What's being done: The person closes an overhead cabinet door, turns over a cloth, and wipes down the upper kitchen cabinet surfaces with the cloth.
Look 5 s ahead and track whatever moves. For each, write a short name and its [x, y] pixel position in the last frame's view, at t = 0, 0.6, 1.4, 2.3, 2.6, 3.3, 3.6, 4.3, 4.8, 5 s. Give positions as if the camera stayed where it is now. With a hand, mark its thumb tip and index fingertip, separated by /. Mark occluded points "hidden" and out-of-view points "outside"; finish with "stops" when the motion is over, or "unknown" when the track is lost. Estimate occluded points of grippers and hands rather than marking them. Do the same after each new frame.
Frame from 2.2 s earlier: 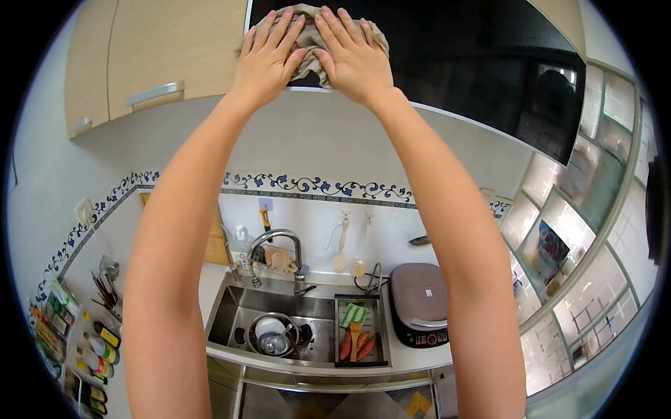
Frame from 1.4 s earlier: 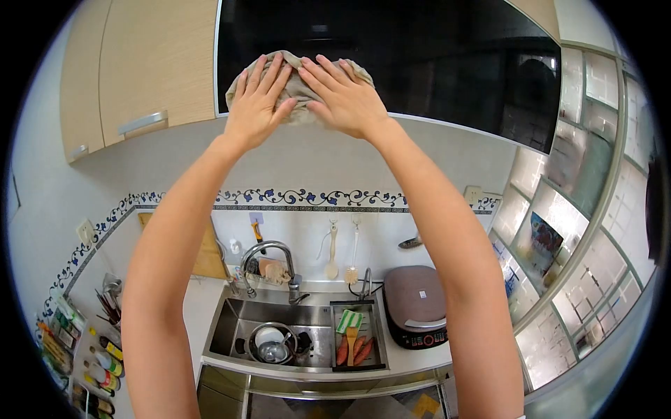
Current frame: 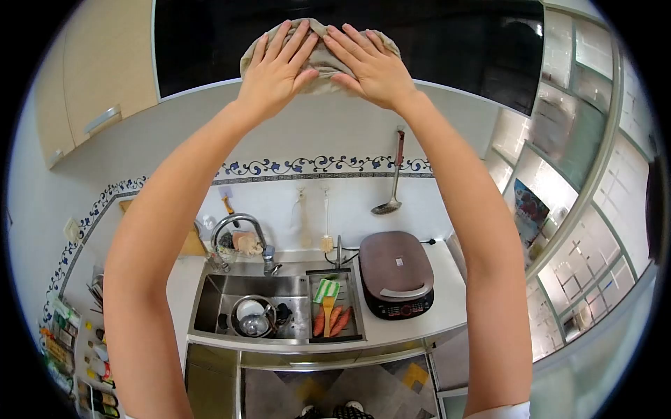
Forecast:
beige cleaning cloth: [320, 57] [369, 59] [415, 65] [456, 77] [468, 81] [483, 85] [489, 88] [496, 78] [500, 67] [504, 64]
left hand: [316, 70]/[316, 32] [363, 76]/[366, 38] [409, 81]/[413, 45] [450, 91]/[456, 58] unknown
right hand: [331, 76]/[325, 37] [377, 83]/[374, 42] unknown

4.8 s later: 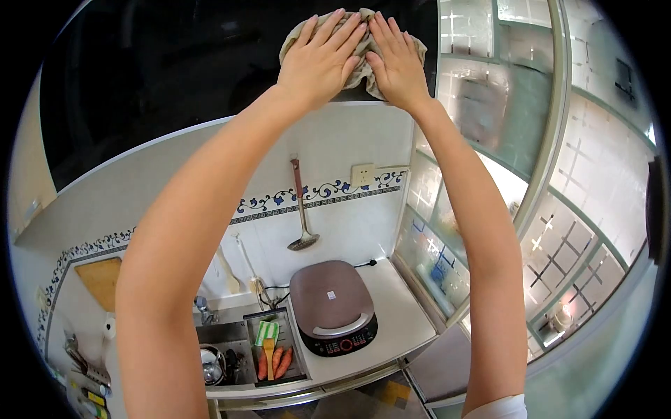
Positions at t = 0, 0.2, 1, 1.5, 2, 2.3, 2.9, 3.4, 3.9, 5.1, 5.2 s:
beige cleaning cloth: [359, 52] [363, 45] [375, 53] [386, 67] [391, 57] [391, 39] [385, 13] [384, 13] [389, 18] outside outside
left hand: [357, 57]/[364, 25] [363, 49]/[370, 18] [372, 58]/[378, 27] [382, 77]/[387, 42] [387, 65]/[391, 30] unknown

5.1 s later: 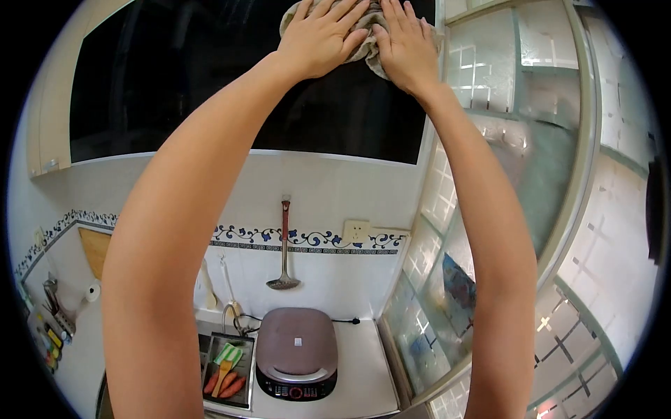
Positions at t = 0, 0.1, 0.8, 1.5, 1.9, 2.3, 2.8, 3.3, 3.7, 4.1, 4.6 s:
beige cleaning cloth: [366, 31] [367, 28] [374, 1] outside outside [329, 11] [310, 26] [295, 46] [272, 77] [231, 164] [198, 320]
left hand: [364, 34]/[364, 0] [365, 30]/outside outside outside outside [324, 4]/outside [305, 25]/outside [288, 51]/[285, 18] [265, 89]/[266, 50] [223, 183]/[210, 127] [195, 296]/[205, 285]

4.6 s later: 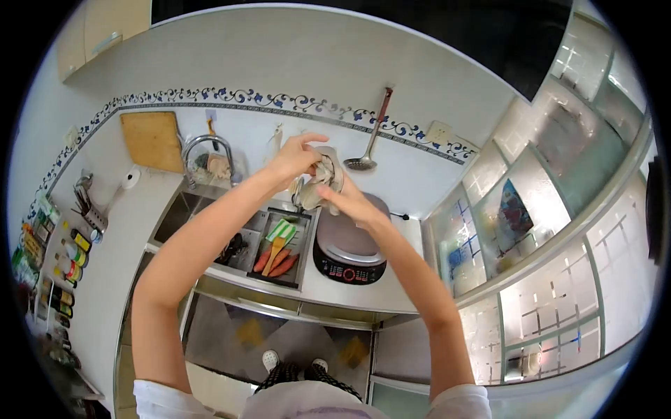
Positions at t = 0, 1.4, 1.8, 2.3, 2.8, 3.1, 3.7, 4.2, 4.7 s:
beige cleaning cloth: [318, 180] [216, 214] [226, 199] [233, 195] [236, 205] [238, 203] [292, 204] [334, 223] [372, 239]
left hand: [318, 156]/[329, 146] [214, 198]/[237, 195] [228, 173]/[237, 177] [229, 187]/[234, 181] [236, 189]/[240, 194] [232, 184]/[240, 182] [286, 199]/[288, 192] [340, 194]/[340, 205] [351, 229]/[345, 228]
right hand: [316, 183]/[315, 164] [208, 221]/[212, 221] [217, 207]/[225, 207] [228, 199]/[241, 193] [227, 217]/[240, 214] [238, 207]/[243, 204] [302, 179]/[302, 179] [354, 232]/[351, 231] [394, 221]/[393, 221]

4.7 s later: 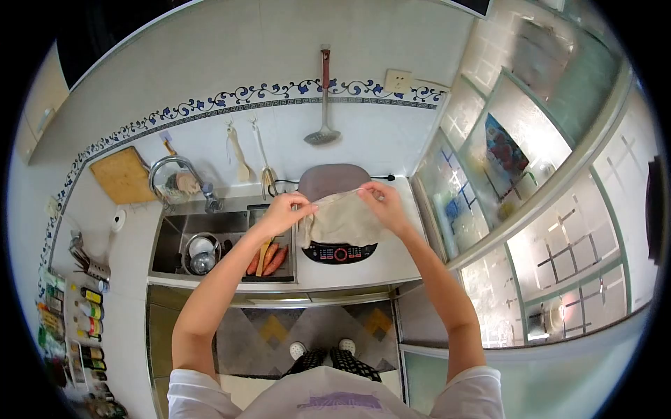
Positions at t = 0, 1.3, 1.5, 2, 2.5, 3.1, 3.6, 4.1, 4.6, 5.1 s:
beige cleaning cloth: [340, 219] [340, 218] [341, 197] [341, 216] [340, 212] [342, 156] outside outside outside outside
left hand: [315, 213]/[310, 214] [309, 210]/[308, 205] [308, 195]/[308, 190] [310, 222]/[311, 218] [331, 224]/[333, 209] [321, 141]/[315, 156] outside outside outside outside
right hand: [358, 193]/[359, 193] [370, 199]/[372, 201] [375, 190]/[377, 190] [370, 215]/[371, 214] [353, 218]/[353, 209] [373, 146]/[365, 144] outside outside outside outside

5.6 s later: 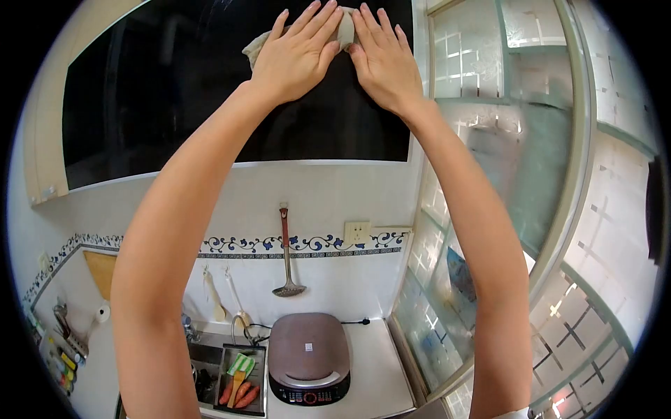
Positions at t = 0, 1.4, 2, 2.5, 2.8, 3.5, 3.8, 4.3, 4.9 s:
beige cleaning cloth: [341, 31] [342, 27] [335, 44] [341, 18] [347, 8] outside outside outside outside
right hand: [351, 46]/[353, 12] [342, 64]/[347, 22] [348, 71]/[349, 33] [351, 38]/[356, 6] [356, 19]/outside outside outside outside unknown

